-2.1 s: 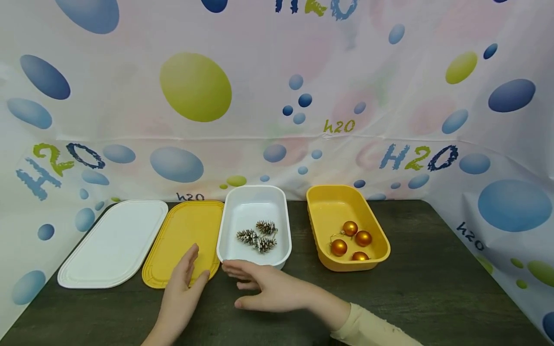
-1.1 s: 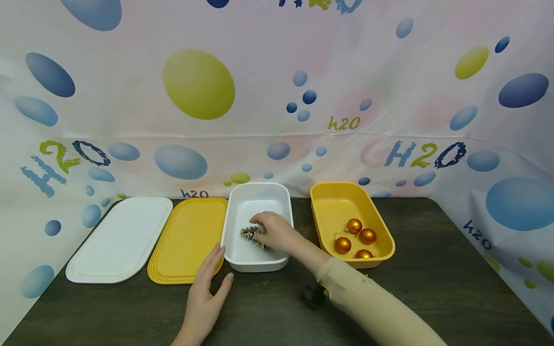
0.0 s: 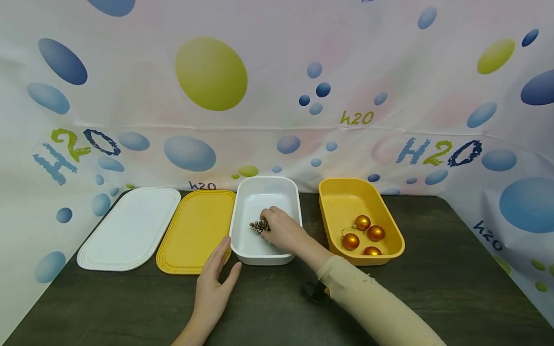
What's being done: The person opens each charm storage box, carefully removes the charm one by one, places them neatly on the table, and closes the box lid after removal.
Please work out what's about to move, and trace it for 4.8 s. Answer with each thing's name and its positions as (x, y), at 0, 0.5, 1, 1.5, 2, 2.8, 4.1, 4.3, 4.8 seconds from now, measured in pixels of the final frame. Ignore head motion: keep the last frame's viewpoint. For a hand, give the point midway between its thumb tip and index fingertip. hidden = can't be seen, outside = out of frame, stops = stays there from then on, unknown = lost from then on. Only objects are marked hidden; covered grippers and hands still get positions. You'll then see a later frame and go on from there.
frosted pine cone ornament: (260, 227) (257, 221) (264, 258) (260, 282) stops
right hand: (260, 227) (256, 223) (264, 261) (260, 284) (257, 287) (257, 283) (270, 233) stops

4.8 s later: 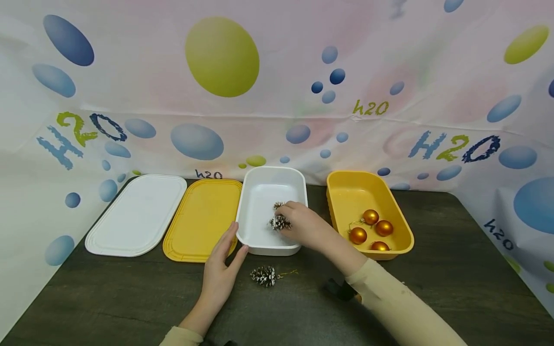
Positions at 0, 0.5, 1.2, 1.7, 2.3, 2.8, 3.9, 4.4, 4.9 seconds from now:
frosted pine cone ornament: (280, 222) (296, 257) (297, 277) stops
right hand: (277, 226) (292, 260) (293, 279) (292, 280) (291, 279) (291, 276) (279, 209) (279, 211) (281, 214)

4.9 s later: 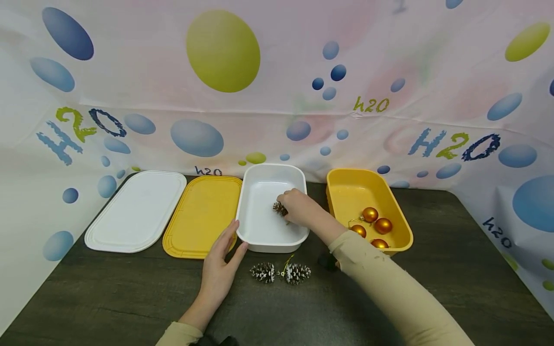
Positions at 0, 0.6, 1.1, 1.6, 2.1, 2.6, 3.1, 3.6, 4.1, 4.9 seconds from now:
frosted pine cone ornament: (280, 208) (279, 208) (303, 233) (321, 262) (324, 271) stops
right hand: (281, 212) (278, 212) (301, 237) (320, 266) (324, 274) (323, 277) (321, 276) (322, 273) (335, 269) (388, 241)

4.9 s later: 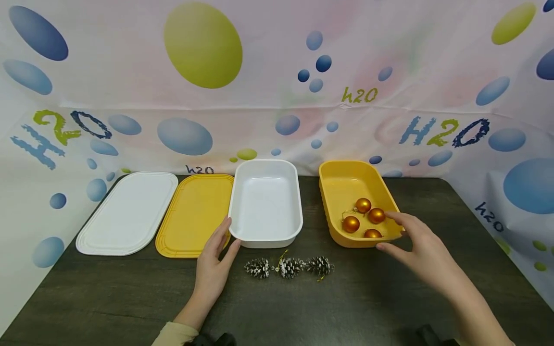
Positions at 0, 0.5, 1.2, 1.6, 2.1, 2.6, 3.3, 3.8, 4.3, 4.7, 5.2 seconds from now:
gold ball ornament: (351, 224) (351, 224) (351, 224) (351, 224) (351, 224) (351, 224) (351, 224) (351, 226) (351, 228) (360, 223) (365, 217)
left hand: (234, 230) (234, 230) (234, 230) (232, 227) (262, 205) (350, 212) (356, 223) (351, 224) (350, 227) (357, 224) (358, 217)
right hand: (381, 231) (390, 222) (390, 225) stops

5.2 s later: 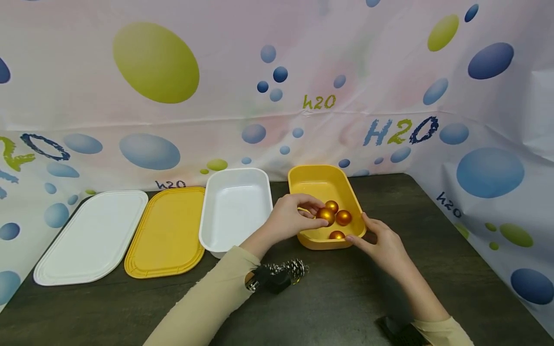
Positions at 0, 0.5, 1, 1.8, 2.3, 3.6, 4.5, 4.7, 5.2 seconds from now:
gold ball ornament: (325, 216) (274, 250) (229, 285) (226, 299) stops
left hand: (326, 217) (274, 251) (234, 283) (230, 302) (229, 302) (227, 297) (262, 260) (285, 255) (327, 230)

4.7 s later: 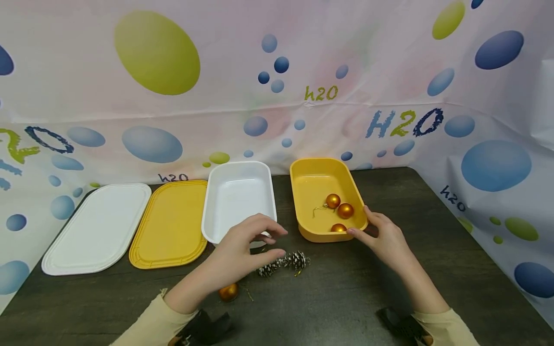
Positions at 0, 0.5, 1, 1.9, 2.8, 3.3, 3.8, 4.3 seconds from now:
gold ball ornament: (338, 229) (338, 229) (338, 229) (340, 228) (342, 223) (331, 215) (270, 252) (251, 280)
left hand: (286, 246) (329, 223) (345, 210) (345, 227) (346, 223) (334, 215) (275, 254) (256, 283)

